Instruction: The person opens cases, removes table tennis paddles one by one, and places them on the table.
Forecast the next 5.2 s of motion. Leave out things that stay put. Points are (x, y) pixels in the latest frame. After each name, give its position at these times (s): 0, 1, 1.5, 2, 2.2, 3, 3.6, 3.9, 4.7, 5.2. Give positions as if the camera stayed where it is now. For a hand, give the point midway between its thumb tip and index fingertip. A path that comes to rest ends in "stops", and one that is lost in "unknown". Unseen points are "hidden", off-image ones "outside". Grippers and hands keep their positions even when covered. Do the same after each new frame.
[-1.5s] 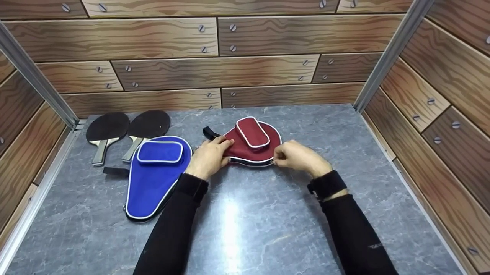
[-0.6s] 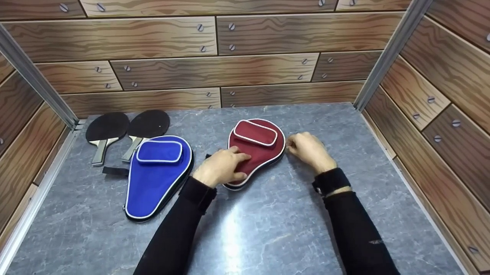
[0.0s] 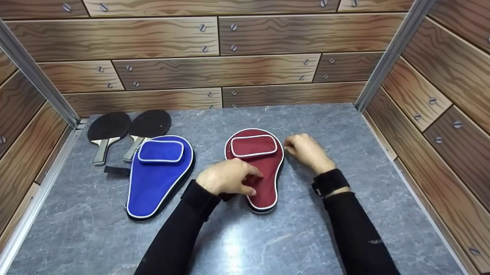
red paddle case with black lining: (256, 163) (248, 171) (248, 171) (243, 168) (242, 165) (241, 165) (241, 164) (245, 162) (255, 157) (253, 157)
left hand: (265, 188) (255, 161) (254, 159) (249, 155) (247, 152) (244, 152) (245, 151) (247, 150) (255, 155) (262, 162)
right hand: (291, 152) (283, 156) (282, 156) (280, 159) (278, 161) (274, 175) (275, 183) (284, 177) (295, 159) (293, 157)

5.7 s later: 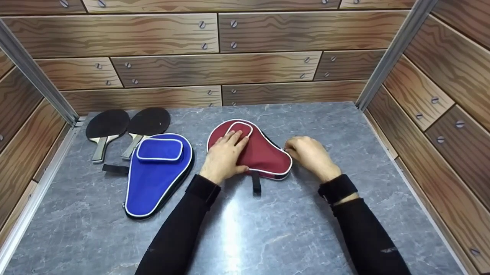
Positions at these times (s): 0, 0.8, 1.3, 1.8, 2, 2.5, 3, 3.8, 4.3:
red paddle case with black lining: (247, 150) (236, 143) (235, 143) (235, 143) (236, 143) (238, 145) (248, 152) (255, 160) (252, 160)
left hand: (255, 156) (243, 149) (242, 149) (243, 148) (243, 149) (245, 151) (253, 158) (258, 166) (256, 164)
right hand: (292, 155) (289, 162) (287, 170) (281, 176) (276, 179) (272, 180) (286, 158) (284, 158) (280, 162)

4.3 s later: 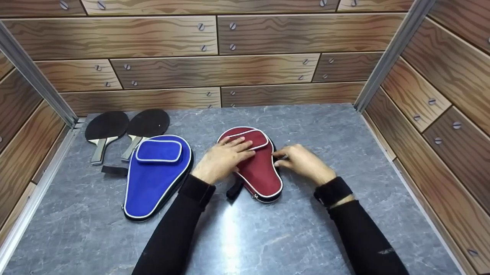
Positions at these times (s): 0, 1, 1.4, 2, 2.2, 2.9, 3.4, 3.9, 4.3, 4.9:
red paddle case with black lining: (251, 161) (249, 156) (247, 152) (245, 150) (246, 149) (241, 145) (236, 151) (233, 150) stops
left hand: (255, 166) (277, 192) (272, 184) (269, 177) (269, 174) (252, 152) (236, 138) (217, 130) (201, 126) (199, 138)

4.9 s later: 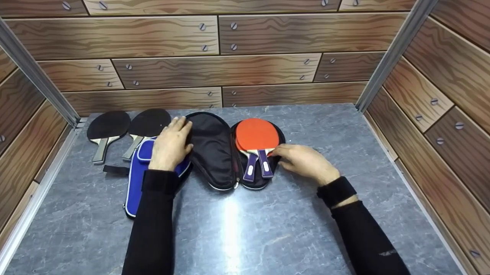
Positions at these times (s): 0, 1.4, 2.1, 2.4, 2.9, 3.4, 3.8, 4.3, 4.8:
red paddle with purple handle: (259, 141) (257, 138) (261, 131) (263, 128) (276, 120) (294, 114) (306, 114) (320, 114) (329, 115)
left hand: (200, 138) (210, 151) stops
right hand: (282, 164) (269, 164) (273, 153) (276, 150) (285, 143) (304, 135) (316, 132) (328, 130) (336, 130)

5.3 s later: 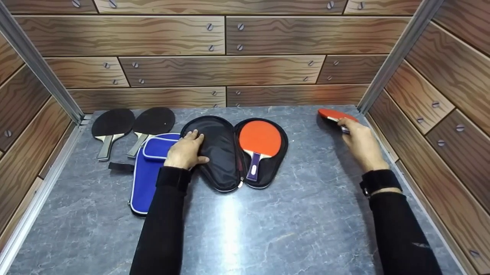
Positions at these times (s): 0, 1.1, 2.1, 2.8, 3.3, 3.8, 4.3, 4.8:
right hand: (346, 133) (352, 138) (351, 142) (342, 134) (326, 130) (309, 131) (291, 138) (277, 149)

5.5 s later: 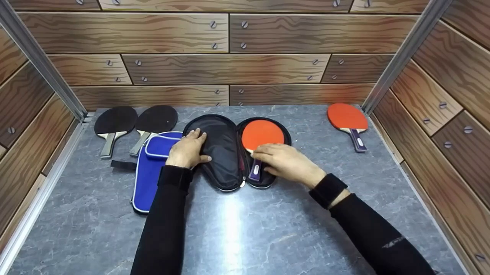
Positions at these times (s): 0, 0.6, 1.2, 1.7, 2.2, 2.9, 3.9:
red paddle with purple handle: (261, 143) (261, 143) (262, 143) (262, 141) (263, 138) (266, 133) (272, 126)
right hand: (266, 166) (260, 179) (259, 178) (260, 170) (263, 165) (270, 154) (286, 141)

